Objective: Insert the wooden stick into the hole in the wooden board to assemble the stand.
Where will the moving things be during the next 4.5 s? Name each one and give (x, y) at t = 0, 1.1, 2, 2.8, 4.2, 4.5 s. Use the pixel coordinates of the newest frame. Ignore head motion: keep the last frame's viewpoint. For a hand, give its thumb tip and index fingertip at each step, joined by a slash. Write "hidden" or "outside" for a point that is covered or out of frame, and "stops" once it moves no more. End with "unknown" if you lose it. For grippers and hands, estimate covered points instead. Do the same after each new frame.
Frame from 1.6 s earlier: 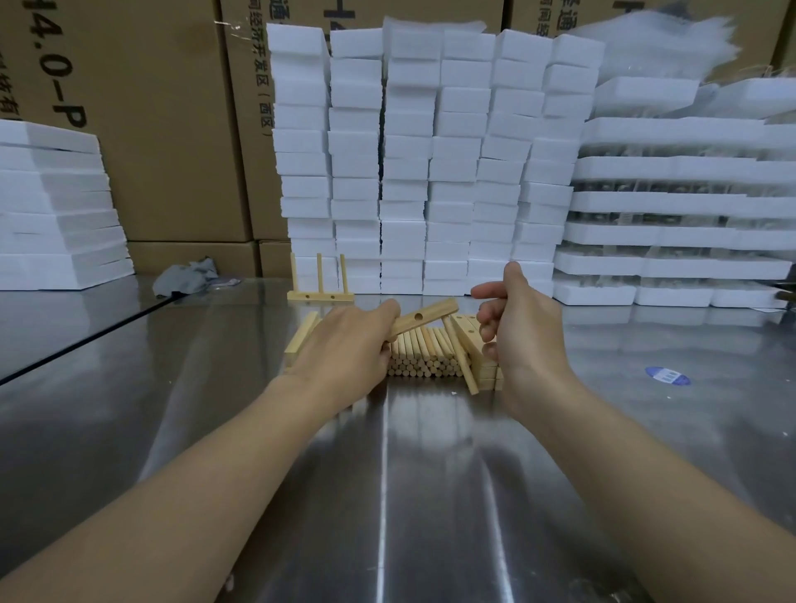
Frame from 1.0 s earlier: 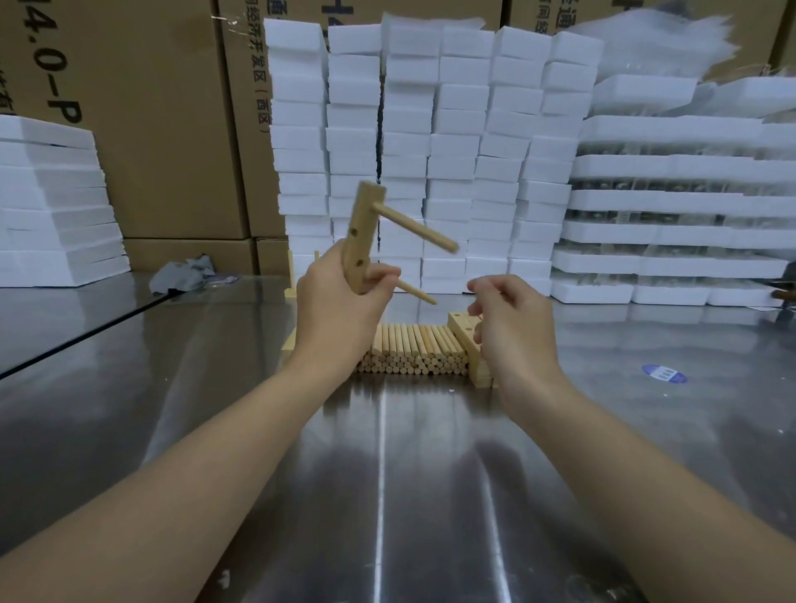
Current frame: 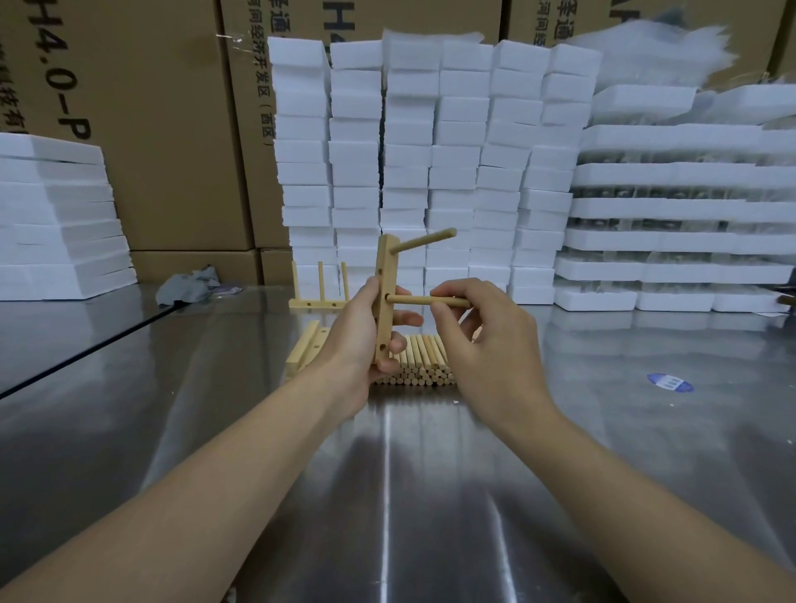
wooden stand base bar with peg: (386, 298) (392, 272) (399, 305) (415, 297) (400, 281) (394, 280)
round wooden stick: (429, 300) (447, 298) (425, 314) (430, 325) (434, 307) (433, 303)
left hand: (378, 276)/(408, 300) (406, 266)/(408, 295) (391, 282)/(418, 311) (403, 285)/(433, 320) (388, 278)/(405, 304) (385, 277)/(404, 300)
right hand: (439, 304)/(433, 297) (438, 282)/(439, 329) (422, 310)/(422, 344) (433, 307)/(424, 348) (443, 304)/(472, 340) (445, 293)/(469, 340)

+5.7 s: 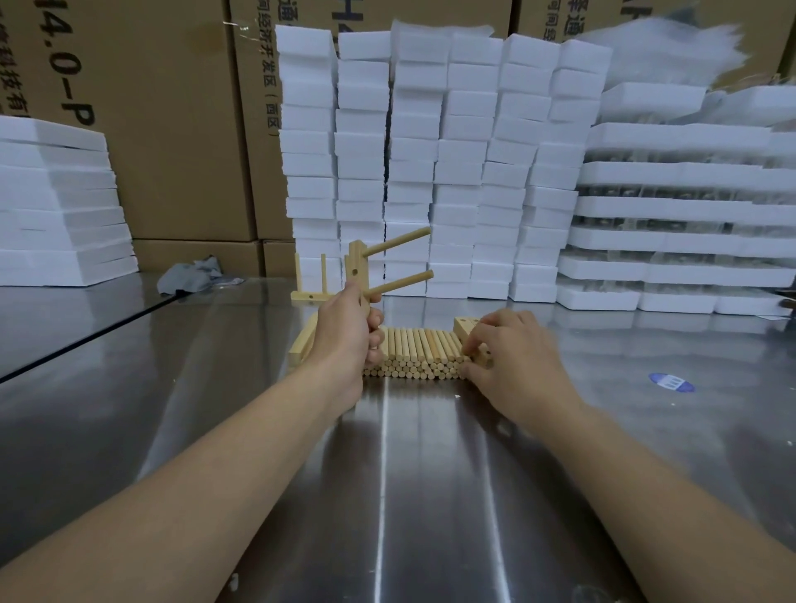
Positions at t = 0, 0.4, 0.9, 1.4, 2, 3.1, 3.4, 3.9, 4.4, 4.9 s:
wooden stand base bar with peg: (358, 283) (349, 292) (346, 284) (340, 282) (353, 296) (365, 290) (374, 285) (373, 285) (391, 282) (396, 273)
round wooden stick: (399, 283) (385, 266) (380, 266) (372, 269) (377, 264) (403, 274) (414, 275) (414, 277) (436, 284) (444, 285)
round wooden stick: hidden (444, 300) (436, 293) (434, 296) (406, 311) (402, 328) (411, 325) (418, 327) (430, 336) (424, 337)
left hand: (352, 282)/(379, 299) (395, 302)/(384, 295) (403, 293)/(368, 290) (397, 293)/(364, 290) (353, 284)/(370, 300) (356, 271)/(386, 291) (365, 269)/(396, 290) (367, 266)/(408, 296) (382, 268)/(413, 288) (388, 266)/(419, 288)
right hand: (460, 358)/(462, 349) (489, 295)/(477, 285) (474, 303)/(467, 288) (462, 309)/(463, 298) (435, 310)/(427, 305) (423, 311)/(443, 347) (435, 297)/(463, 350) (411, 323)/(439, 355) (410, 330)/(415, 354) (415, 322)/(417, 364)

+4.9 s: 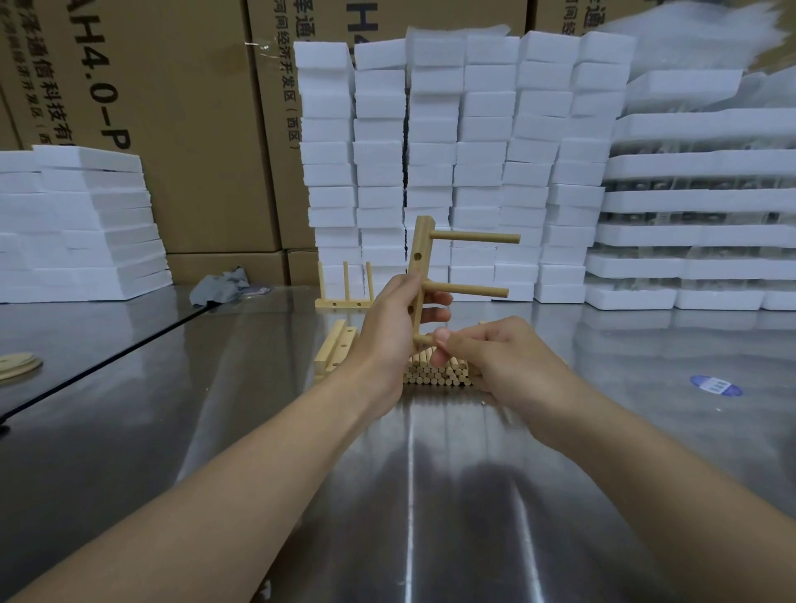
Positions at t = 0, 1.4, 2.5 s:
round wooden stick: (448, 343) (462, 332) hidden
right hand: (438, 328)/(441, 371) (463, 319)/(463, 329) unknown

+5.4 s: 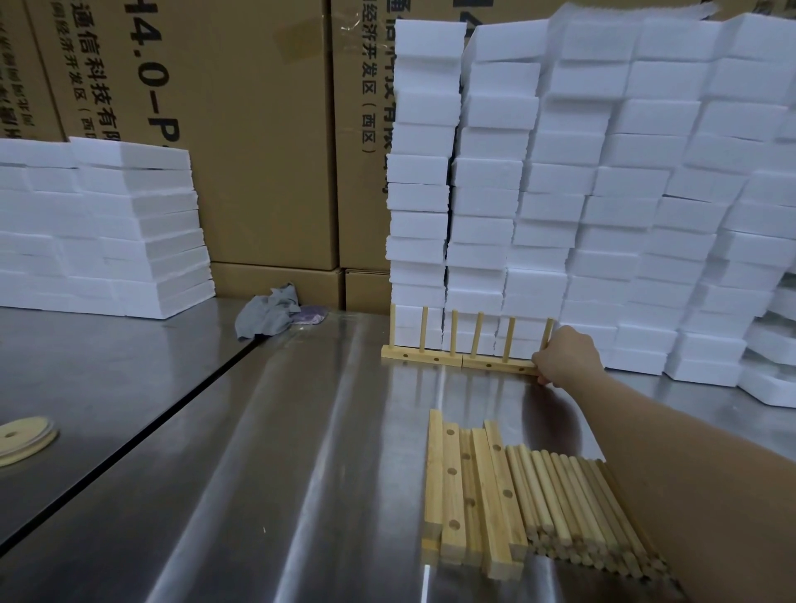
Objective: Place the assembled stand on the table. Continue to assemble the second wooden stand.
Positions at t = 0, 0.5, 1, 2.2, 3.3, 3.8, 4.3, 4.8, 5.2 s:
wooden bar with holes: (434, 470) (434, 470) (434, 470) (436, 460) (657, 507) (643, 479) (532, 440) (520, 453) (550, 494)
round wooden stick: hidden hidden hidden hidden hidden hidden hidden (709, 524) (712, 469)

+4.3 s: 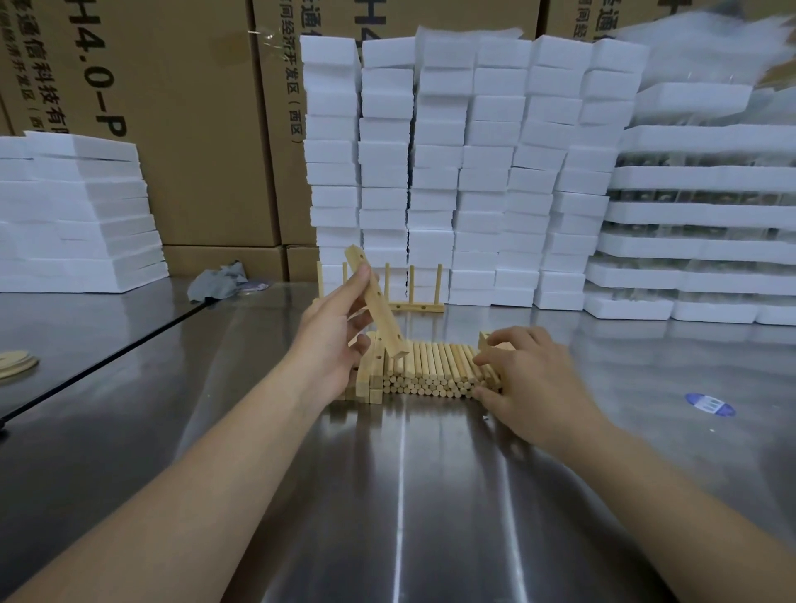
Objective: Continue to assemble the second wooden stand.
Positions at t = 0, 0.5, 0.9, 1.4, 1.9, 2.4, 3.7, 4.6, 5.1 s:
wooden bar with holes: (377, 305) (372, 316) (388, 335) (391, 334) (392, 334) (390, 335) (412, 319) (451, 336) (435, 322)
round wooden stick: hidden (481, 344) (472, 306) (469, 311) (469, 316) (471, 313) (464, 309) (476, 332) (474, 321)
left hand: (370, 270)/(384, 280) (370, 277)/(385, 292) (422, 306)/(420, 317) (427, 322)/(428, 315) (433, 323)/(432, 313) (425, 318)/(429, 317) (412, 297)/(429, 329) (449, 318)/(458, 356) (438, 306)/(449, 340)
right hand: (473, 385)/(472, 353) (493, 334)/(489, 332) (512, 311)/(502, 299) (485, 315)/(488, 303) (478, 323)/(482, 310) (486, 317)/(487, 307) (487, 306)/(502, 354) (475, 323)/(476, 358) (485, 311)/(488, 356)

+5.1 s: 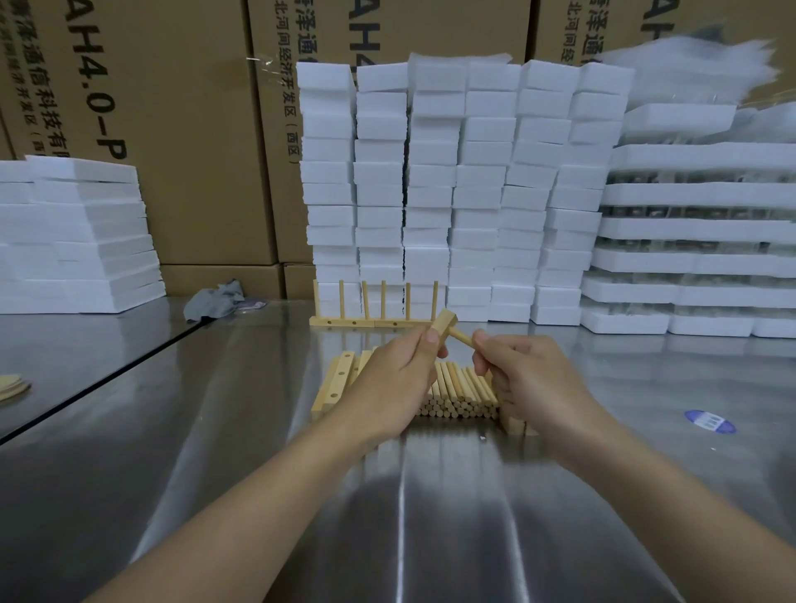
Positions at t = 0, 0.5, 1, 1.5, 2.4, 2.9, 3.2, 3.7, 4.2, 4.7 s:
wooden bar with holes: (430, 341) (412, 337) (395, 368) (384, 368) (370, 352) (394, 364) (399, 369) (409, 376) (390, 367) (370, 357)
round wooden stick: (469, 341) (464, 323) (429, 302) (398, 296) (381, 279) (421, 294) (434, 299) (448, 308) (409, 295) (362, 280)
round wooden stick: hidden hidden hidden (477, 352) (454, 327) (501, 329) (477, 366) (483, 336) (472, 330) (448, 331)
left hand: (433, 325)/(444, 360) (402, 314)/(426, 347) (384, 327)/(415, 348) (379, 328)/(396, 346) (419, 328)/(389, 330) (442, 345)/(413, 341) (411, 328)/(421, 347) (467, 366)/(434, 353) (439, 346)/(405, 342) (415, 333)/(386, 330)
right hand: (479, 330)/(483, 376) (525, 301)/(495, 335) (481, 404)/(479, 378) (507, 332)/(496, 331) (491, 332)/(490, 321) (513, 310)/(501, 319) (470, 333)/(451, 346) (487, 319)/(484, 321) (491, 319)/(488, 313) (483, 335)/(476, 325)

